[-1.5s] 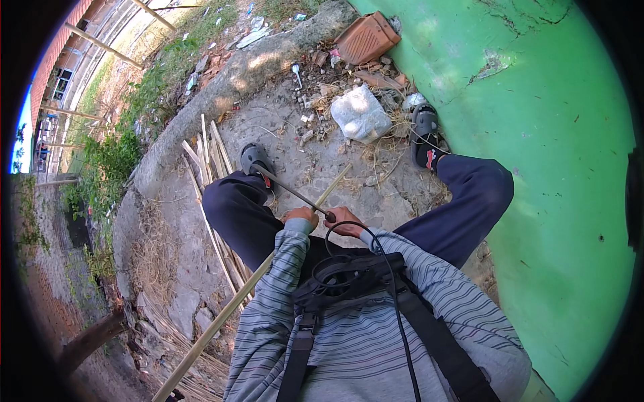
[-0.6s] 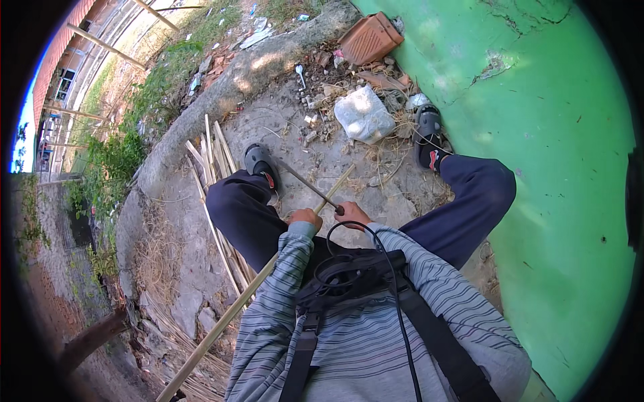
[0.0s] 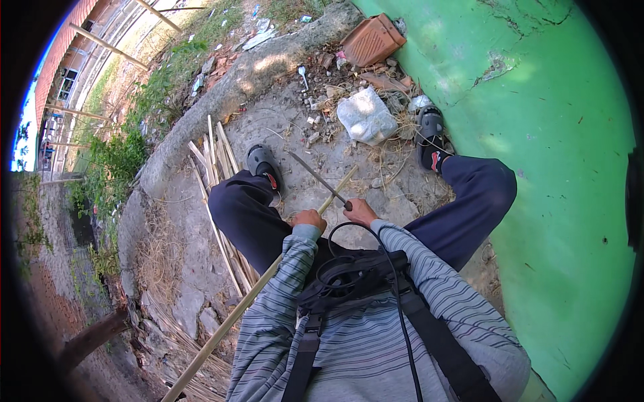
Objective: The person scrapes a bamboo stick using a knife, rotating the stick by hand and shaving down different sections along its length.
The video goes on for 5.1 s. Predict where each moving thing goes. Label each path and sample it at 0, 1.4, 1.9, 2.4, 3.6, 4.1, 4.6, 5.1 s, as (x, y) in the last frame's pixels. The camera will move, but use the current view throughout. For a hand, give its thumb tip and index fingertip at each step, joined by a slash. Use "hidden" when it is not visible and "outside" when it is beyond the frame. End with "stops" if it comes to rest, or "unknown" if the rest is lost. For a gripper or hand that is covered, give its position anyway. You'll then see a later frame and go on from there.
long knife with wooden handle: (321, 180) (333, 181) (331, 182) (306, 190) (310, 191) (331, 183) (312, 188) (318, 176)

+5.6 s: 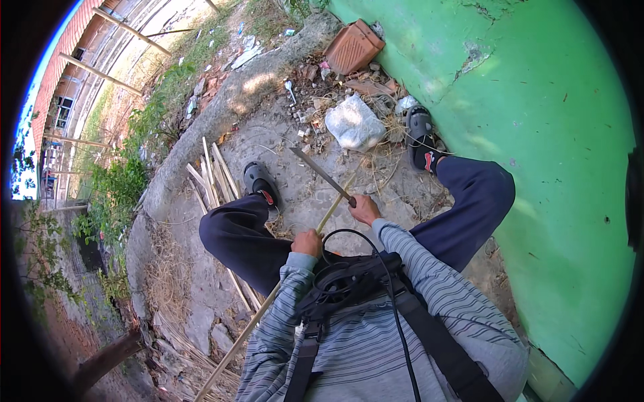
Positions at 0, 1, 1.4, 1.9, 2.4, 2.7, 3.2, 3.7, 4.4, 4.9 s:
long knife with wooden handle: (325, 176) (311, 175) (319, 163) (324, 149) (354, 144) (357, 132) (396, 99) (391, 112) (303, 146) (290, 180)
long pale bamboo stick: (275, 291) (316, 221) (316, 222) (308, 234) (293, 237) (301, 216) (332, 207) (327, 205) (316, 191) (327, 193)
left hand: (322, 236)/(314, 240) (317, 234)/(309, 237) (317, 235)/(310, 237) (308, 253)/(301, 253) (293, 255)/(285, 259) (299, 227)/(298, 249) (333, 228)/(329, 241) (318, 226)/(323, 233) (313, 210)/(310, 219) (333, 220)/(320, 230)
right hand: (348, 207)/(351, 206) (341, 202)/(346, 200) (344, 197)/(349, 195) (350, 184)/(355, 182) (363, 180)/(369, 182) (350, 162)/(346, 169) (370, 145)/(361, 147) (358, 146)/(358, 151) (337, 197)/(343, 194) (339, 210)/(342, 204)

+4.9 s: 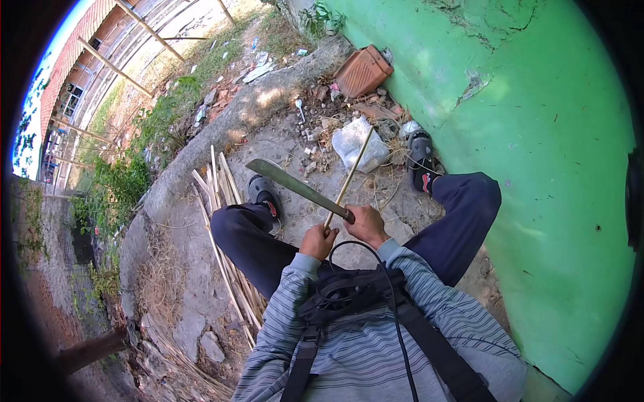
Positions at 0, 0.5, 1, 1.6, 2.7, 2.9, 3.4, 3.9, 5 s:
long knife with wooden handle: (302, 189) (299, 196) (295, 193) (310, 172) (299, 193) (304, 185) (308, 182) (307, 182) (302, 189)
long pale bamboo stick: (335, 204) (328, 199) (324, 196) (326, 207) (332, 202) (329, 211) stops
left hand: (339, 230)/(326, 239) (326, 228)/(316, 229) (324, 227)/(314, 227) (327, 233)/(317, 235) (334, 228)/(323, 236) (338, 230)/(324, 242) (334, 231)/(323, 236) (327, 231)/(318, 231) (327, 236)/(318, 237)

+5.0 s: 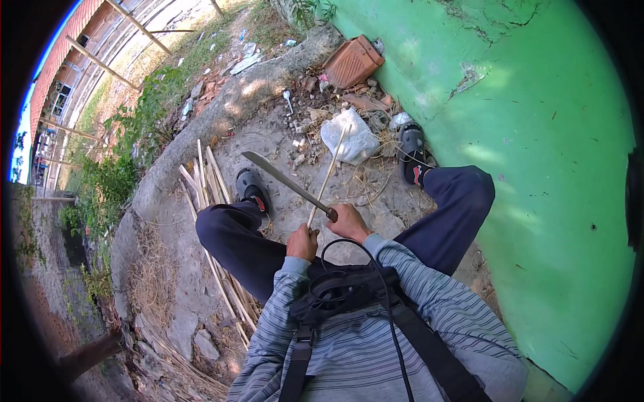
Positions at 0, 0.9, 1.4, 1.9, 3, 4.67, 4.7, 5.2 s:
long knife with wooden handle: (291, 184) (308, 168) (304, 173) (319, 157) (305, 174) (318, 169) (317, 164) (337, 159)
long pale bamboo stick: (317, 201) (322, 210) (320, 209) (319, 216) (319, 202) (318, 200) (318, 200) (323, 211)
left hand: (317, 231)/(308, 233) (327, 237)/(313, 242) (326, 240)/(311, 244) (319, 248)/(305, 252) (305, 221)/(312, 235) (312, 219)/(312, 234) (313, 221)/(312, 235) (320, 233)/(317, 248)
right hand: (329, 221)/(332, 217) (338, 206)/(340, 203) (337, 208)/(340, 206) (346, 197)/(350, 195) (326, 205)/(338, 213) (320, 209)/(326, 209) (320, 210)/(326, 209) (330, 198)/(331, 201)

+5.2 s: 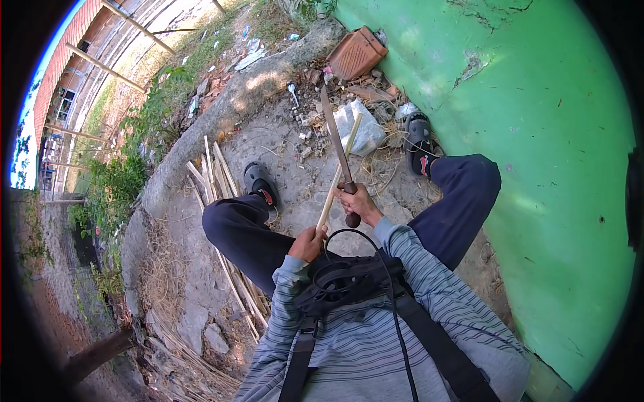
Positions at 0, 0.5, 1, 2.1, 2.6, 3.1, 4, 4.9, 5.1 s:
long knife with wooden handle: (340, 151) (291, 188) (298, 183) (317, 166) (307, 174) (294, 191) (318, 162) (311, 164) (308, 168)
long pale bamboo stick: (328, 203) (325, 193) (325, 204) (324, 208) (324, 209) (325, 200) (325, 210) (318, 211) (318, 212)
left hand: (326, 225)/(323, 241) (326, 222)/(317, 232) (324, 224)/(316, 229) (321, 236)/(311, 237) (323, 233)/(313, 236) (321, 226)/(316, 230) (320, 234)/(314, 236) (309, 240)/(304, 245) (310, 241)/(304, 243)
right hand: (335, 190)/(335, 193) (330, 215)/(338, 212) (336, 211)/(341, 210) (346, 197)/(350, 197) (342, 202)/(347, 201) (336, 213)/(340, 211) (348, 195)/(353, 195) stops

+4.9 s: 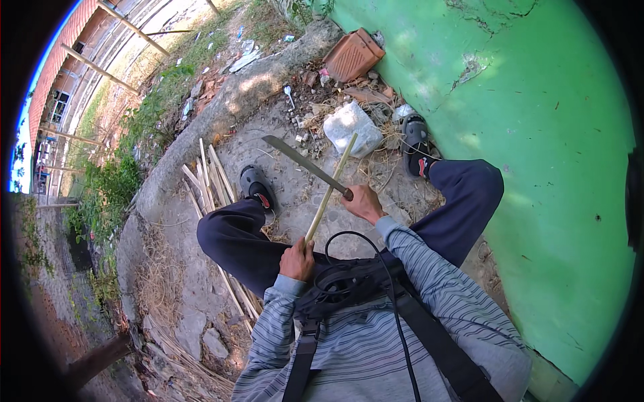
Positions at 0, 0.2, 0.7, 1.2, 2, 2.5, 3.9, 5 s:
long knife with wooden handle: (311, 167) (308, 170) (319, 159) (319, 159) (321, 161) (330, 156) (304, 171) (323, 149)
long pale bamboo stick: (319, 214) (319, 215) (315, 219) (311, 224) (303, 237) (291, 242) (307, 225) (302, 237)
left hand: (310, 243)/(305, 248) (311, 244)/(305, 246) (306, 248)/(301, 251) (304, 252)/(297, 256) (293, 265)/(285, 271) (283, 272)/(277, 276) (303, 246)/(300, 256) (295, 262)/(292, 275)

